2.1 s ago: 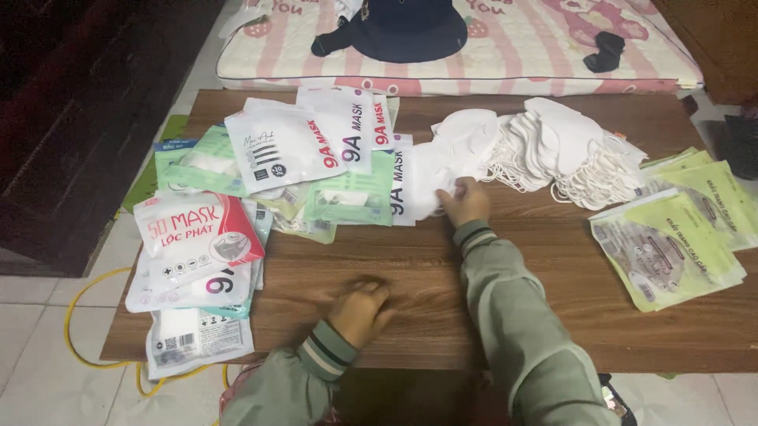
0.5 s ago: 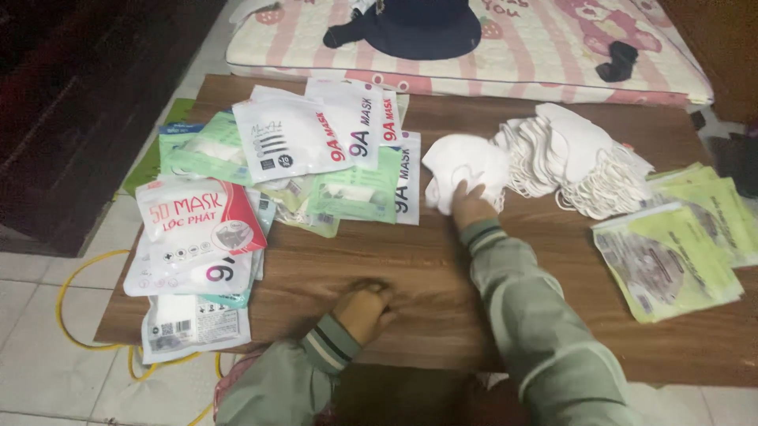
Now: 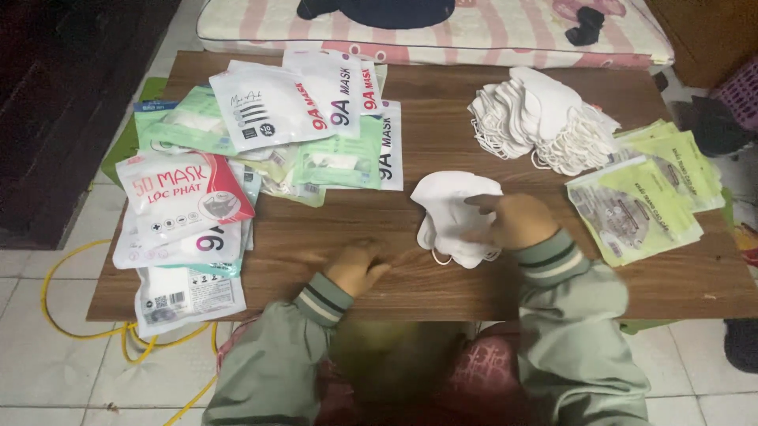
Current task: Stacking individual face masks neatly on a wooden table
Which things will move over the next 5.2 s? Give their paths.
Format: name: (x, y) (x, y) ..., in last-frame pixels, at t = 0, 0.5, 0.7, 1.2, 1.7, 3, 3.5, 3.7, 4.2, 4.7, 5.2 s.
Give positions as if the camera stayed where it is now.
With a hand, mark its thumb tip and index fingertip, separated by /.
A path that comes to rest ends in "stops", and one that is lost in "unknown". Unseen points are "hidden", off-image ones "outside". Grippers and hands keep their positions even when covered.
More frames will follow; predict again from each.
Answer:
small pile of white face masks: (457, 215) (454, 213) (481, 205) stops
white folded face mask: hidden hidden (457, 191) (451, 211) (436, 208) (382, 230) hidden hidden hidden hidden hidden
white folded face mask: hidden hidden hidden hidden hidden (445, 221) (397, 238) (393, 242) (386, 232) (380, 226) hidden
white folded face mask: hidden hidden hidden hidden hidden hidden hidden hidden (472, 215) (455, 231) (399, 253)
left hand: (393, 263)/(386, 248) (387, 251)/(382, 237) (386, 252)/(381, 236) (386, 245)/(380, 231) (380, 234)/(371, 220) (360, 221)/(364, 215) (368, 220)/(373, 220) (369, 221)/(375, 221) (366, 222)/(371, 218) (365, 220)/(368, 215) (380, 225)/(383, 223)
right hand: (462, 233)/(465, 202) (444, 214)/(461, 161) (458, 199)/(475, 155) (459, 205)/(471, 168) (454, 185)/(459, 180) (454, 192)/(460, 187) (414, 213)/(420, 208) (410, 216)/(416, 211) (469, 209)/(478, 177) (456, 207)/(457, 201) (406, 229)/(409, 223)

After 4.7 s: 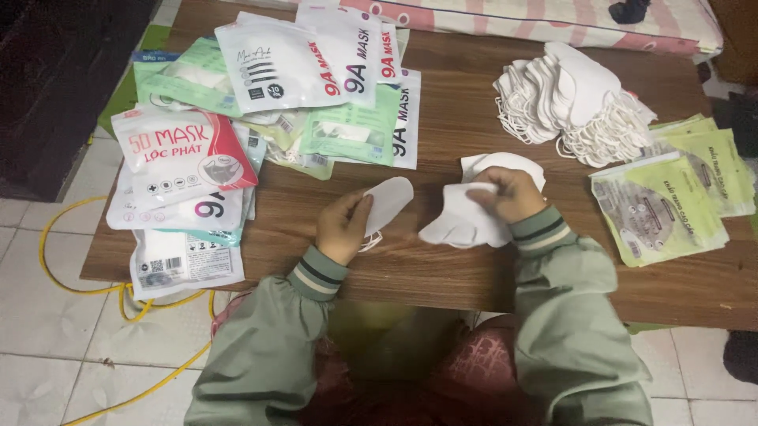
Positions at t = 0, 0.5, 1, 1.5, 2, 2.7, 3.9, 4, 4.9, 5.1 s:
white folded face mask: (464, 217) (404, 235) (400, 236) (397, 223) (396, 225) (383, 218) hidden hidden hidden hidden
white folded face mask: hidden hidden hidden (496, 195) (497, 196) (447, 209) (402, 233) (400, 232) (401, 228) (399, 225)
left hand: (371, 198)/(374, 192) (386, 204)/(390, 202) (389, 210)/(392, 208) (383, 206)/(386, 202) (382, 207)/(384, 202) (375, 198)/(377, 194) (394, 220)/(405, 209) stops
right hand: (469, 192)/(470, 185) (414, 210)/(418, 204) (411, 210)/(414, 202) (493, 188)/(530, 150) (490, 191)/(523, 143) (471, 179)/(474, 173) (414, 212)/(419, 200) (426, 201)/(430, 189) (494, 194)/(524, 162) (516, 178)/(533, 155)

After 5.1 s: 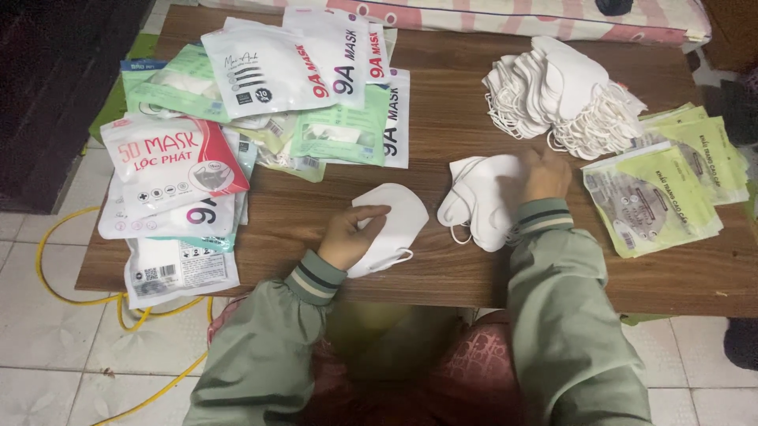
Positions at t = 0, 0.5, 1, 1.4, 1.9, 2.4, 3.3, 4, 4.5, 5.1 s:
white folded face mask: (388, 226) (374, 222) hidden hidden hidden hidden hidden hidden hidden hidden
white folded face mask: (487, 199) (435, 206) (392, 226) (393, 225) (393, 225) (388, 222) hidden hidden hidden hidden
white folded face mask: hidden hidden hidden (483, 201) (481, 202) (464, 211) (406, 236) (401, 237) stops
left hand: (383, 217)/(389, 207) (385, 208)/(384, 203) (380, 204)/(383, 206) (380, 201)/(383, 205) (379, 203)/(382, 204) (373, 202)/(381, 205) (385, 210)/(390, 222) stops
right hand: (505, 176)/(520, 152) (459, 173)/(466, 165) (429, 185)/(433, 181) (481, 185)/(508, 153) (480, 190)/(506, 164) (472, 178)/(478, 174) (423, 201)/(425, 197) (418, 200)/(420, 197) (470, 191)/(502, 162) (480, 180)/(498, 162)

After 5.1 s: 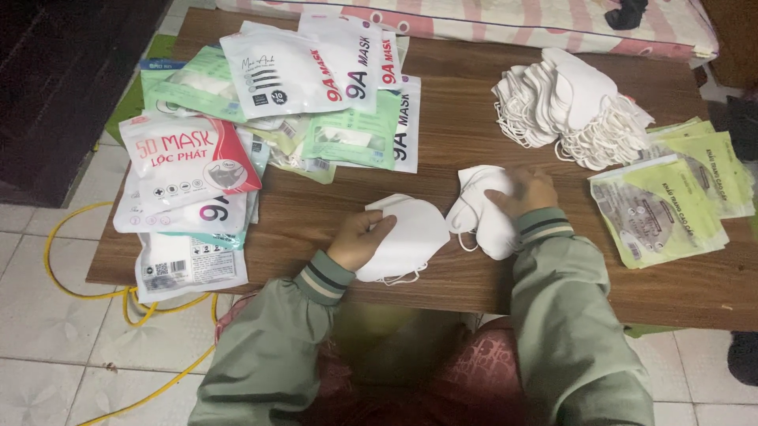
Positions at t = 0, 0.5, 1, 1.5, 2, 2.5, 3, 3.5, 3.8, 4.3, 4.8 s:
white folded face mask: (405, 238) (405, 237) (404, 236) (404, 235) (390, 223) hidden hidden hidden hidden hidden hidden
white folded face mask: (488, 209) (488, 209) (489, 208) (489, 208) (466, 215) (414, 240) (407, 238) (403, 232) (402, 230) (393, 221) hidden
white folded face mask: hidden hidden hidden hidden hidden hidden hidden (482, 210) (479, 211) (466, 221) (423, 244)
left hand: (394, 215)/(399, 226) (394, 216)/(400, 225) (389, 216)/(395, 223) (395, 216)/(400, 224) (381, 212)/(383, 217) (395, 214)/(401, 220) (396, 217)/(401, 221) (393, 215)/(400, 221) (387, 218)/(392, 221) (377, 210)/(380, 211) (394, 216)/(400, 219)
right hand: (487, 187)/(505, 170) (489, 194)/(518, 168) (493, 195)/(515, 171) (496, 192)/(513, 177) (473, 194)/(480, 186) (424, 214)/(428, 209) (417, 216)/(420, 212) (481, 200)/(499, 176) (482, 189)/(485, 177) (468, 194)/(469, 189) (432, 214)/(431, 206)

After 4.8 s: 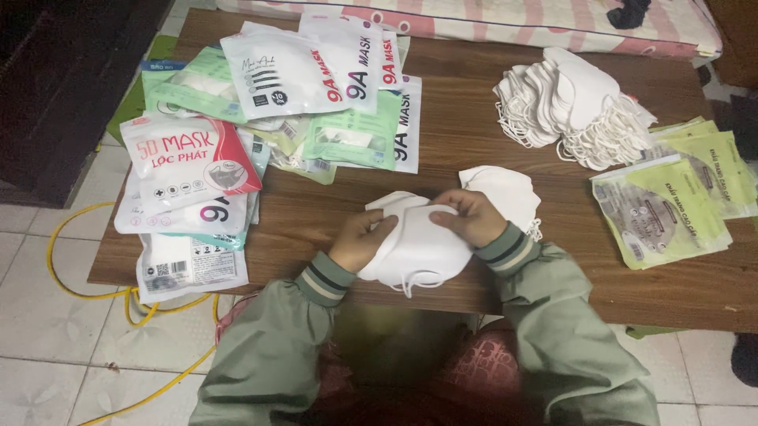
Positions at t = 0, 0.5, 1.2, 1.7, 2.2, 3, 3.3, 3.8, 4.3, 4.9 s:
small pile of white face masks: (503, 199) (503, 199) (503, 199) (503, 199) (503, 199) (503, 199) (503, 199) (503, 199) (503, 199) (544, 200)
white folded face mask: (423, 245) (410, 247) (402, 234) (402, 233) (398, 232) hidden hidden hidden hidden hidden
white folded face mask: hidden hidden (485, 210) (485, 210) (479, 209) (405, 237) (384, 236) (368, 228) (393, 234) (402, 245)
left hand: (393, 217)/(399, 220) (403, 221)/(407, 225) (392, 215)/(397, 219) (391, 215)/(396, 219) (386, 216)/(389, 217) (397, 213)/(400, 219) (379, 223)/(376, 221) (364, 212)/(357, 224) (393, 221)/(390, 215) (405, 227)/(402, 224)
right hand: (431, 215)/(430, 207) (415, 217)/(416, 211) (484, 197)/(506, 168) (488, 197)/(509, 175) (497, 178)/(500, 175) (414, 214)/(422, 208) (442, 191)/(449, 187) (455, 190)/(480, 157) (458, 193)/(481, 159) (496, 181)/(511, 172)

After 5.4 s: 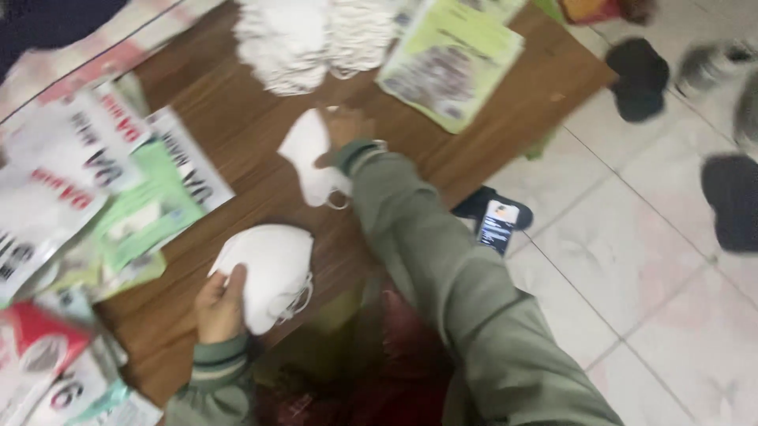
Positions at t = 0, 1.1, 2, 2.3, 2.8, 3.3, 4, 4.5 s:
white folded face mask: (315, 156) (252, 252) (140, 289) (163, 288) (219, 271) (216, 274) hidden hidden
white folded face mask: hidden hidden (221, 259) (268, 239) (311, 171) (264, 224) (240, 263) (242, 263)
left hand: (241, 265)/(243, 263) (219, 253)/(227, 250) (105, 308)/(39, 321) (139, 300)/(135, 284) (197, 274)/(190, 262) (197, 267)/(194, 258) (203, 264)/(211, 259) (207, 264)/(214, 260)
right hand: (316, 164)/(320, 100) (251, 206)/(258, 198) (204, 256)/(226, 223) (264, 224)/(267, 205) (324, 144)/(314, 125) (262, 183)/(257, 171) (304, 170)/(297, 128) (307, 147)/(303, 136)

